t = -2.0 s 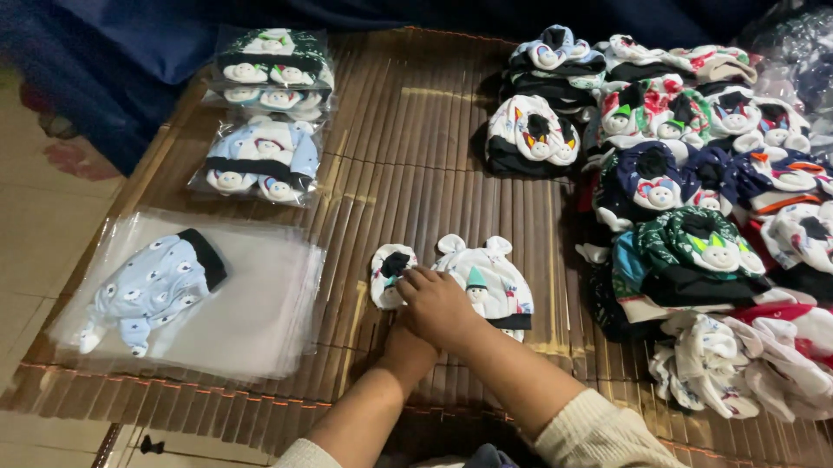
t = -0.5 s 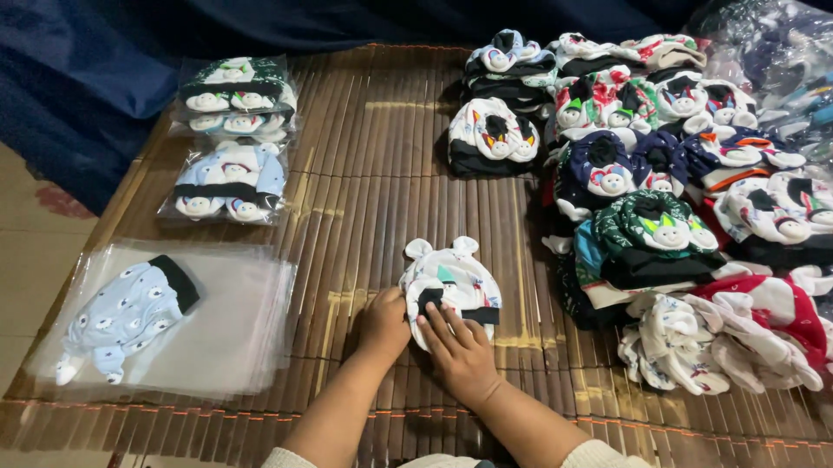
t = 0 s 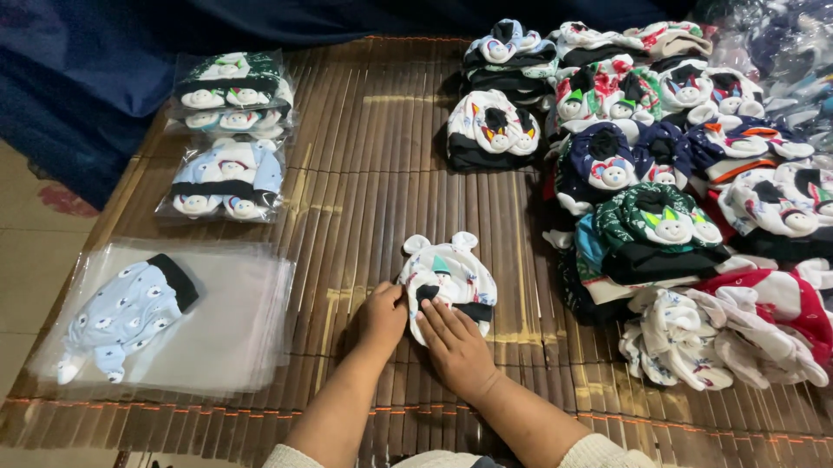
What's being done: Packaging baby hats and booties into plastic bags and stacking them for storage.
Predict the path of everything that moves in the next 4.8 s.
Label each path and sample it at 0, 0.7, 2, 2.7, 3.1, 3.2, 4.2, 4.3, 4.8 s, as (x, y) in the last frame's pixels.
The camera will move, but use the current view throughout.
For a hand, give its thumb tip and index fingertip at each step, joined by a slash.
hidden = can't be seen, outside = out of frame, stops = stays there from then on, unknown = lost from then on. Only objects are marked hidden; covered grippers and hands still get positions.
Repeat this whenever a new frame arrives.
white baby bootie with snowman face: (424, 308) (422, 319) (421, 327) stops
left hand: (406, 296)/(409, 293) (414, 296)/(414, 282) (405, 318)/(383, 276) (408, 314)/(424, 282) (409, 317)/(408, 287) (410, 317)/(399, 290) (402, 318)/(396, 313) (402, 318)/(395, 315) (429, 286)/(430, 254)
right hand: (428, 338)/(419, 312) (430, 337)/(424, 306) (480, 319)/(481, 308) (485, 317)/(485, 307) (489, 318)/(496, 309) (486, 319)/(496, 307) (470, 330)/(477, 330) (469, 333)/(476, 332) (435, 285)/(431, 257)

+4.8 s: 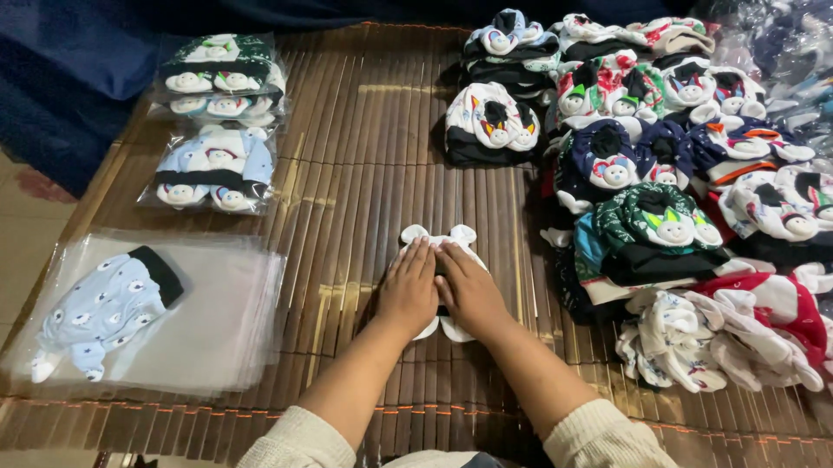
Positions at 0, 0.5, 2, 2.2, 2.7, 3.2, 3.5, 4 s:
clear plastic bag: (163, 313) (163, 313) (163, 313) (163, 313) (174, 297) (186, 294) (199, 301) (264, 312)
left hand: (432, 278)/(434, 246) (434, 285)/(418, 241) (248, 329)/(237, 303) (238, 324)/(230, 301) (244, 322)/(239, 305) (215, 308)/(212, 287) (207, 305)/(199, 286) (265, 317)/(235, 297)
right hand: (439, 277)/(436, 249) (437, 281)/(458, 243) (450, 285)/(452, 263) (359, 310)/(348, 298) (259, 312)/(239, 300) (273, 295)/(260, 291) (307, 290)/(290, 291) (359, 315)/(352, 311)

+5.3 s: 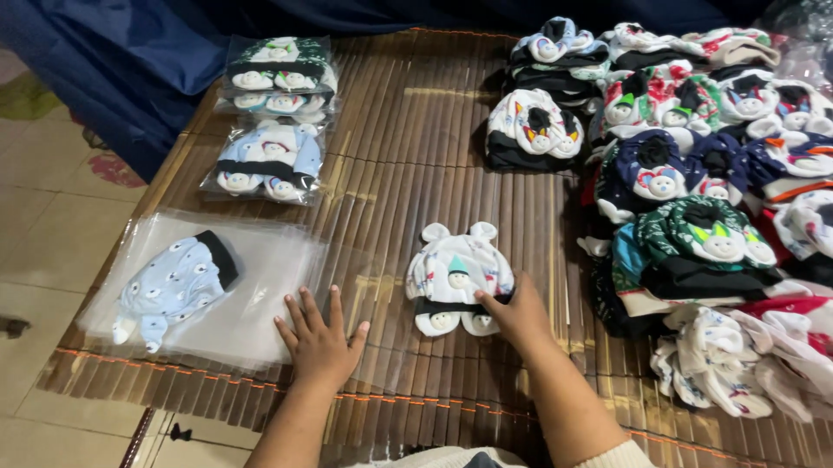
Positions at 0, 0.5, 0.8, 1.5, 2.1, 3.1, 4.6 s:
white baby hat with ears and black brim: (459, 270) (498, 282) (519, 290) (508, 285) (493, 269) (496, 270) (520, 266)
white baby bootie with snowman face: (437, 321) (491, 334) (511, 345) (506, 347) hidden hidden hidden
white baby bootie with snowman face: (480, 321) (536, 323) (557, 335) (546, 337) hidden hidden hidden
clear plastic bag: (316, 302) (346, 301) (378, 300) (373, 295) (373, 295) (374, 287) (387, 260)
left hand: (364, 326)/(331, 288) (377, 325)/(354, 280) (396, 314)/(383, 265) (495, 327)/(507, 314) (499, 312)/(502, 307) (421, 362)/(407, 325) (408, 316)/(423, 297)
right hand: (480, 296)/(511, 276) (532, 295)/(537, 277) (536, 301)/(552, 289) (521, 312)/(546, 291) (512, 316)/(503, 283) (512, 325)/(500, 293) (535, 307)/(534, 277)

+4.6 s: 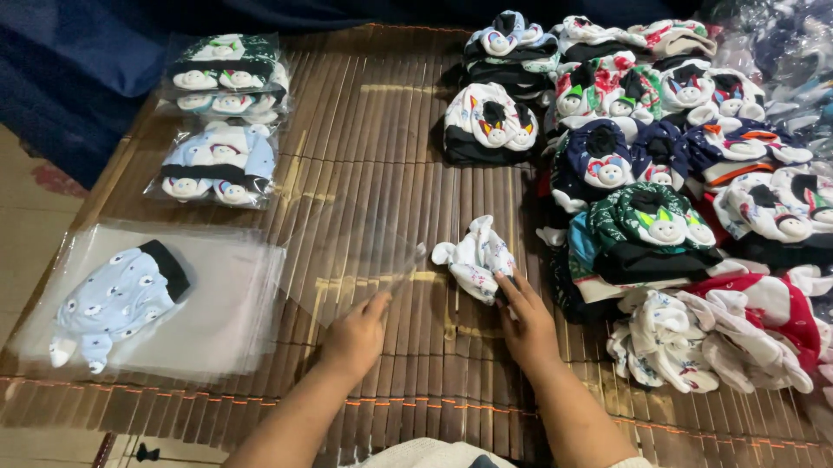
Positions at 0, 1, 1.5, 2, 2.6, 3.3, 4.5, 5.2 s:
white baby hat with ears and black brim: (480, 263) (450, 324) (452, 319) (443, 321) (450, 310) (449, 299) (456, 294) (457, 293)
clear plastic bag: (349, 263) (363, 258) (365, 258) (365, 257) (369, 262) (400, 267) (431, 277) (433, 278)
left hand: (373, 317)/(388, 298) (396, 312)/(392, 300) (401, 320)/(397, 301) (394, 319)/(397, 301) (407, 327)/(412, 304) (422, 319)/(428, 297) (473, 355)/(483, 326) (467, 356)/(476, 326)
right hand: (497, 303)/(495, 273) (499, 364)/(487, 328) (493, 355)/(479, 322) (485, 356)/(470, 324) (484, 344)/(482, 308) (472, 345)/(475, 313) (480, 343)/(496, 307) (479, 365)/(477, 344)

